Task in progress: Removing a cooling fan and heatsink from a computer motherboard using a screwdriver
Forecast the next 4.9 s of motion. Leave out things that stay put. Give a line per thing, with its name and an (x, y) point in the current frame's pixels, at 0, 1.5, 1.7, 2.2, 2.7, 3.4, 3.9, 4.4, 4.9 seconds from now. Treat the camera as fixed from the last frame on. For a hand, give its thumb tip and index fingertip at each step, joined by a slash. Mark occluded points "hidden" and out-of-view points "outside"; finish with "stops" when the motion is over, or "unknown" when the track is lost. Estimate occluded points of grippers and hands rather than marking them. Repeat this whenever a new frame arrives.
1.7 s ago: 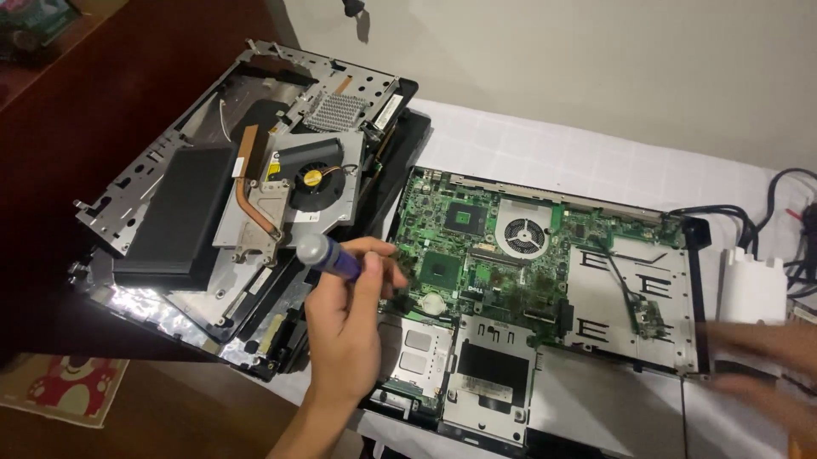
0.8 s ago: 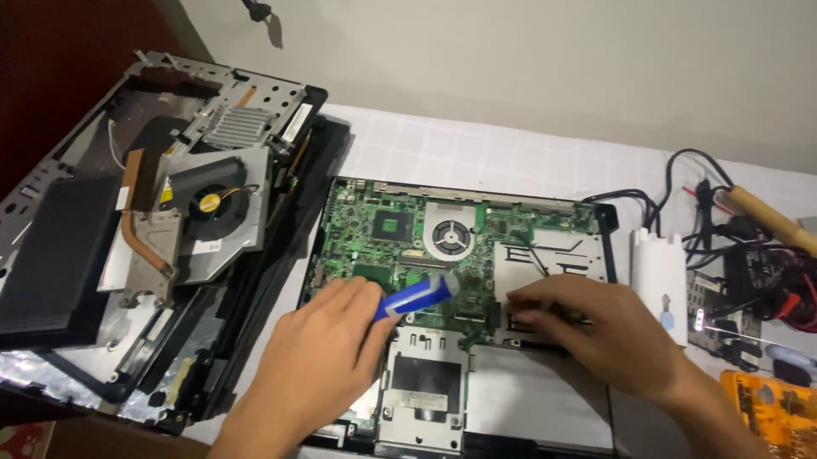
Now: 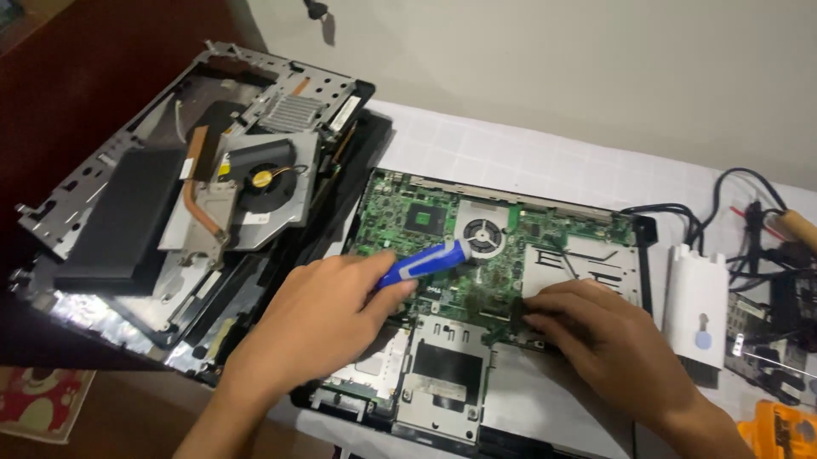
blue and grey screwdriver: (402, 272) (324, 263) (325, 262) (314, 268) (354, 272) (508, 342) (572, 402) (567, 412) (594, 442)
left hand: (408, 283)/(383, 306) (332, 277)/(333, 298) (332, 279)/(330, 301) (328, 283)/(335, 300) (379, 289)/(399, 280) (536, 374)/(551, 379) (596, 430)/(558, 446) (586, 449)/(582, 433) (602, 455)/(599, 448)
right hand: (536, 326)/(521, 303) (353, 286)/(352, 296) (340, 295)/(344, 295) (449, 280)/(433, 259) (500, 335)/(479, 316) (562, 347)/(533, 333) (602, 430)/(563, 380) (610, 455)/(564, 403) outside/(588, 424)

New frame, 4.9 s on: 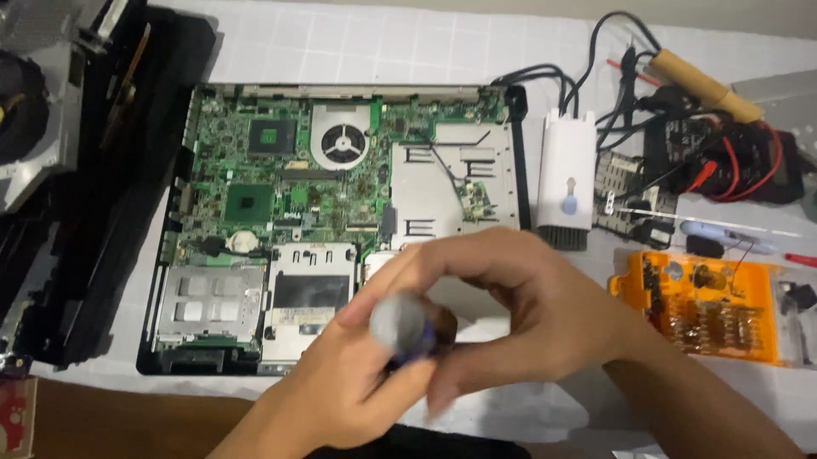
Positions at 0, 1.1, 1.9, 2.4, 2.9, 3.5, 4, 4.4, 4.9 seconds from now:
blue and grey screwdriver: (415, 342) (457, 341) (484, 330) (462, 321) (467, 360) (469, 326) (468, 350) (455, 330) (461, 322)
left hand: (441, 350)/(450, 342) (449, 370)/(451, 373) (476, 376)/(502, 346) (472, 364)/(468, 349) (478, 388)/(449, 297) (477, 372)/(468, 328) (472, 380)/(421, 355) (487, 380)/(442, 344) (449, 362)/(439, 358)
right hand: (425, 401)/(376, 327) (455, 398)/(427, 360) (474, 376)/(405, 314) (473, 341)/(455, 266) (491, 402)/(468, 334) (472, 379)/(428, 270) (489, 398)/(454, 287) (483, 419)/(424, 291) (461, 437)/(413, 347)

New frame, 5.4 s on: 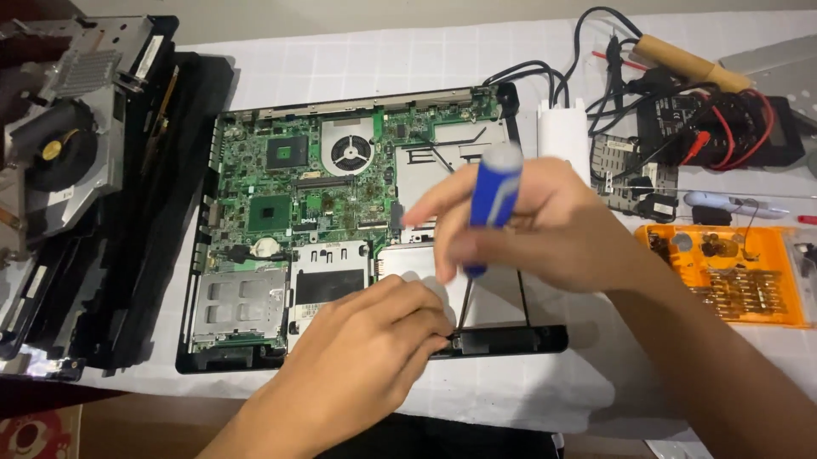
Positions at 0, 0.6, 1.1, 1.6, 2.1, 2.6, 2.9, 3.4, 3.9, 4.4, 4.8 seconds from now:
blue and grey screwdriver: (485, 229) (504, 176) (509, 182) (472, 242) (470, 241) (457, 262) (466, 288) (453, 296) (465, 315) (442, 287) (448, 279)
left hand: (442, 336)/(441, 329) (427, 340)/(437, 345) (455, 333)/(450, 313) (456, 321)/(449, 318) (453, 321)/(443, 323) (452, 326)/(450, 323) (467, 332)/(466, 325) (472, 334)/(456, 319) (475, 339)/(439, 345) (474, 326)/(427, 343) (474, 336)/(469, 340)
right hand: (448, 242)/(434, 254) (467, 130)/(448, 143) (475, 138)/(447, 150) (421, 257)/(411, 243) (419, 261)/(403, 247) (445, 341)/(412, 248) (468, 316)/(404, 255) (470, 311)/(426, 267) (496, 392)/(435, 303) (457, 334)/(393, 234) (460, 330)/(420, 271)

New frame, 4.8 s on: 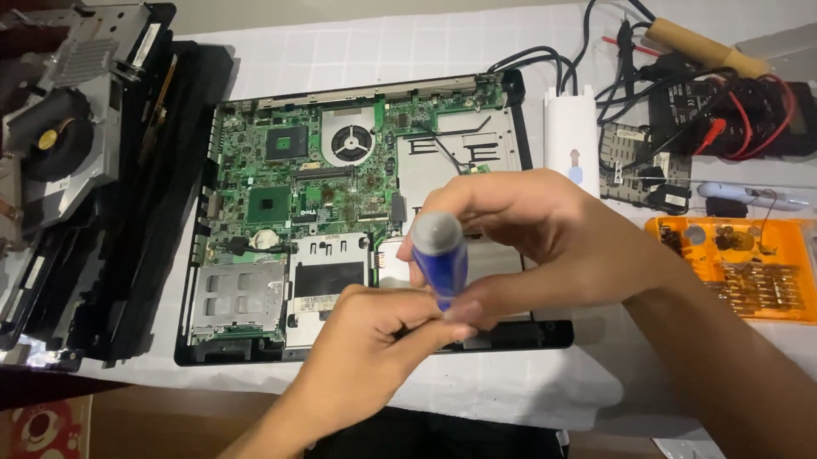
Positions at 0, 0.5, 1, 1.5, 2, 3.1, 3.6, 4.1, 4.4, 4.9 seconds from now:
blue and grey screwdriver: (444, 272) (456, 281) (498, 206) (501, 174) (481, 203) (490, 313) (486, 282) (480, 270) (480, 322) (478, 280)
left hand: (472, 331)/(467, 335) (476, 334)/(423, 344) (446, 335)/(448, 321) (419, 339)/(433, 344) (455, 330)/(454, 308) (470, 341)/(456, 332) (492, 334)/(458, 315) (489, 324)/(474, 276) (480, 345)/(461, 341) (468, 332)/(446, 340)
right hand: (454, 323)/(413, 262) (464, 320)/(397, 261) (478, 194)/(421, 163) (492, 128)/(452, 97) (460, 176)/(419, 147) (495, 343)/(435, 296) (482, 358)/(442, 302) (462, 362)/(427, 285) (488, 378)/(420, 325) (462, 365)/(405, 301)

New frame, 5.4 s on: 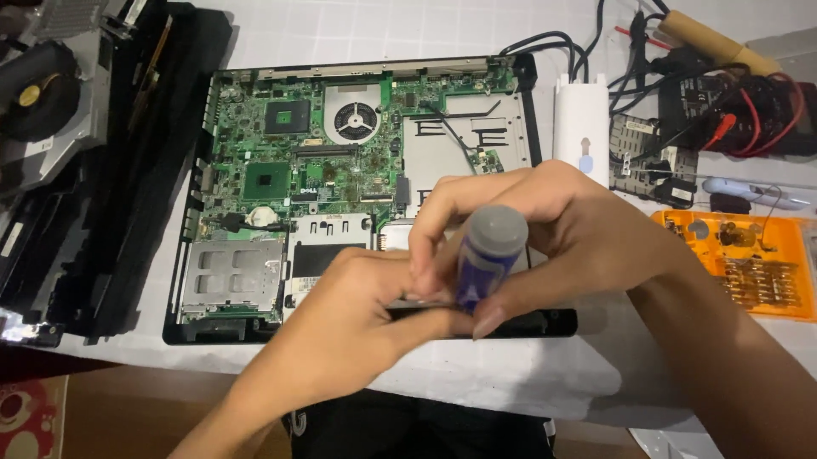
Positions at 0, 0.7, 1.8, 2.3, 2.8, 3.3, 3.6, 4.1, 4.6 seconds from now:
blue and grey screwdriver: (481, 272) (522, 210) (529, 173) (494, 211) (494, 195) (580, 121) (589, 117) (559, 131) (519, 179)
small circuit board with black cable: (488, 159) hidden hidden hidden hidden hidden (459, 177) outside outside
left hand: (467, 317)/(466, 318) (448, 322)/(444, 317) (455, 303)/(467, 274) (470, 302)/(462, 298) (447, 294)/(463, 277) (465, 174)/(482, 158) (397, 190)/(439, 155) outside (453, 276)/(456, 252)
right hand: (473, 331)/(437, 300) (471, 248)/(432, 234) (494, 118)/(470, 131) (445, 202)/(425, 215) (503, 137)/(460, 150) (636, 11)/(584, 41) (638, 4)/(587, 41) (593, 27)/(552, 63) (566, 83)/(501, 107)

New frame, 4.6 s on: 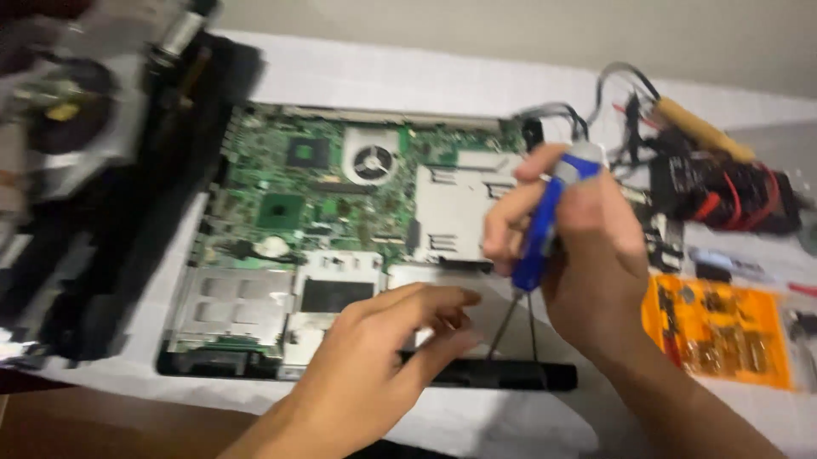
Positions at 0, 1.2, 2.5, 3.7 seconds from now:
blue and grey screwdriver: (536, 249) (517, 284) (536, 307) (525, 308)
left hand: (463, 332)/(465, 307) (482, 348)/(469, 361) (437, 317)/(446, 297) (448, 303)/(455, 310)
right hand: (586, 173)/(522, 181) (496, 296)/(497, 249) (535, 349)/(481, 305) (509, 366)/(470, 255)

